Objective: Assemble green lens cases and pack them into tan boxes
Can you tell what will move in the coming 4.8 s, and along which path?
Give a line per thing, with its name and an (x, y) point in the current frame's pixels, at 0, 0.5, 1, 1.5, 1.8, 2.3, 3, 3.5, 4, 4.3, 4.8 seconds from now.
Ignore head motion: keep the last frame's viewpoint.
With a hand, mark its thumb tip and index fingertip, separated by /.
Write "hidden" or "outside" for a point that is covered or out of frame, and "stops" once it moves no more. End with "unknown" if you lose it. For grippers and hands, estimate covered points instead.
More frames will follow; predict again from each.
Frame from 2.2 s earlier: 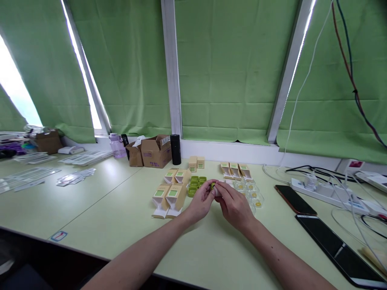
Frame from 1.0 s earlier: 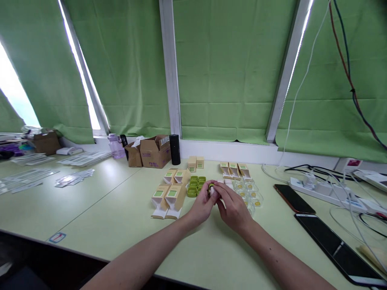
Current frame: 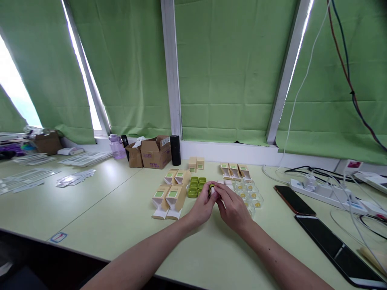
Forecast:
green lens case lid with white insert: (212, 188) (213, 188) (217, 189) (218, 190) (217, 189) (215, 184) (210, 179) (210, 179) (205, 176) (206, 177) (210, 181)
clear plastic case body with yellow sticker: (251, 209) (251, 209) (251, 209) (251, 209) (251, 209) (251, 209) (251, 209) (242, 209) (223, 185) (218, 190) (216, 192)
left hand: (218, 191)/(218, 185) (215, 188)/(215, 181) (210, 184)/(213, 179) (212, 196)/(221, 185) (213, 194)/(218, 182) (215, 188)/(214, 180) (208, 180)/(210, 186) (208, 180)/(210, 186) (203, 177)/(205, 184) (205, 178)/(206, 183) (210, 181)/(210, 183)
right hand: (219, 196)/(213, 186) (220, 196)/(218, 181) (220, 194)/(221, 182) (225, 185)/(222, 184) (226, 185)/(221, 189) (228, 185)/(222, 189) (245, 190)/(241, 189) (248, 210)/(246, 211) (227, 183)/(229, 177) (223, 190)/(225, 183) (217, 195)/(221, 185)

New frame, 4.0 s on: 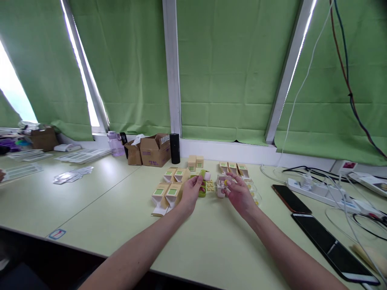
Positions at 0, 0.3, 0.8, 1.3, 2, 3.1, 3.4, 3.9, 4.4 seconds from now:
green lens case lid with white insert: (204, 175) (206, 175) (209, 179) (212, 182) (213, 184) (214, 186) (215, 186) stops
clear plastic case body with yellow sticker: (224, 184) (219, 188) (217, 190) (216, 190) (217, 190) (216, 191) (217, 190) stops
left hand: (203, 176)/(204, 182) (205, 176)/(206, 181) (210, 180)/(209, 181) (212, 182)/(212, 183) (214, 184)/(213, 182) (213, 183)/(212, 181) (212, 184)/(211, 180) (218, 194)/(215, 181) (216, 193)/(215, 181)
right hand: (227, 182)/(228, 176) (222, 188)/(224, 182) (216, 193)/(221, 184) (217, 191)/(221, 183) (217, 190)/(221, 183) (218, 194)/(220, 182) (220, 191)/(222, 180) stops

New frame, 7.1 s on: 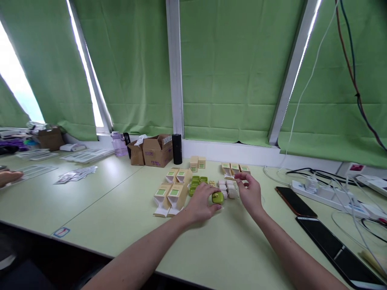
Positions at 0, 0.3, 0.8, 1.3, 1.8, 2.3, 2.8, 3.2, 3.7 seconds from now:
green lens case lid with white insert: (217, 197) (219, 203) (219, 205) stops
clear plastic case body with yellow sticker: (218, 202) (219, 209) (219, 211) stops
small tan box with green label: (226, 168) (226, 168) (225, 168) (225, 166) (213, 159) (205, 172) (210, 170) (227, 189) (222, 198)
left hand: (220, 208)/(221, 194) (222, 215)/(223, 200) (223, 216)/(224, 202) (210, 184)/(212, 185) (202, 174)/(206, 177) (198, 171)/(202, 181) (210, 183)/(207, 172) (216, 197)/(216, 183) (212, 195)/(213, 191)
right hand: (238, 179)/(234, 177) (233, 180)/(227, 180) (225, 176)/(226, 180) (226, 173)/(224, 174) (226, 188)/(216, 179) (223, 205)/(210, 203) (229, 198)/(225, 184) (228, 197)/(230, 178) (225, 204)/(225, 189)

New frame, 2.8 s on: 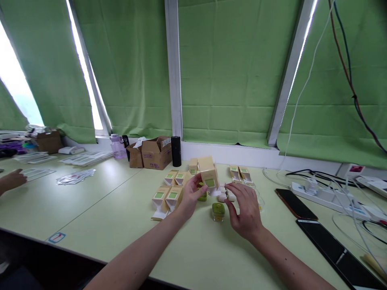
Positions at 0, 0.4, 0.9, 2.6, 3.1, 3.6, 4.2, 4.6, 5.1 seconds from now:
small tan box with green label: (208, 173) (225, 192) (220, 202) (218, 181) (221, 182) stops
left hand: (209, 186)/(206, 175) (215, 200)/(215, 185) (212, 198)/(212, 194) (212, 188)/(206, 177) (214, 195)/(213, 182) (217, 196)/(217, 184) (217, 195)/(216, 186) (217, 197)/(217, 187) (220, 199)/(219, 185)
right hand: (228, 201)/(224, 187) (227, 199)/(230, 181) (224, 207)/(224, 192) (226, 202)/(223, 187) (231, 197)/(226, 184) stops

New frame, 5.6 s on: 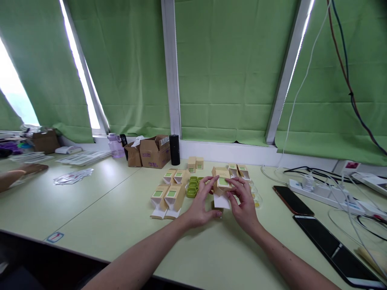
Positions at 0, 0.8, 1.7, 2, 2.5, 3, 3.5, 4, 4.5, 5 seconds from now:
small tan box with green label: (222, 180) (219, 180) (218, 181) (217, 181) (218, 181) (218, 181) (218, 181) (217, 178) (219, 175) (207, 175)
left hand: (225, 216)/(218, 177) (218, 197)/(214, 180) (217, 194)/(213, 182) (217, 194)/(213, 182) (218, 194)/(213, 184) (219, 196)/(213, 184) (218, 194)/(213, 184) (217, 194)/(213, 183) (215, 193)/(213, 175) (210, 186)/(199, 171)
right hand: (230, 191)/(227, 181) (227, 194)/(222, 183) (225, 198)/(221, 185) (225, 199)/(221, 186) (224, 198)/(221, 186) (225, 196)/(221, 185) (226, 195)/(221, 187) (224, 195)/(220, 184) (223, 198)/(223, 181) (223, 205)/(216, 188)

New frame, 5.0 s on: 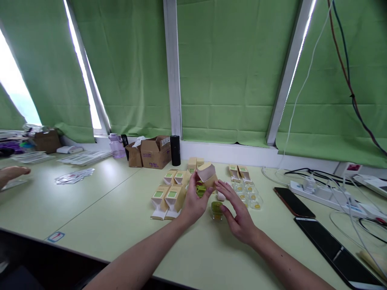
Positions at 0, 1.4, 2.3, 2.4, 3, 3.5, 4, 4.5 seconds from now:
green lens case lid with white insert: (217, 207) (225, 203) (228, 197) (230, 193) (224, 192) (225, 191) (222, 196) (219, 199)
clear plastic case body with yellow sticker: (217, 215) (225, 211) (227, 205) (228, 199) (218, 193) (220, 196) (218, 200) (217, 203)
small tan box with green label: (207, 176) (213, 202) (214, 203) (215, 204) (217, 208) stops
left hand: (211, 187)/(199, 171) (207, 194)/(208, 188) (207, 189)/(211, 182) (207, 191)/(211, 182) (209, 195)/(214, 183) (208, 197)/(214, 183) stops
right hand: (223, 206)/(217, 189) (228, 210)/(226, 203) (230, 203)/(227, 196) (231, 197)/(229, 189) (226, 198)/(224, 186) (227, 197)/(224, 187) (224, 203)/(224, 196) (225, 198)/(221, 200)

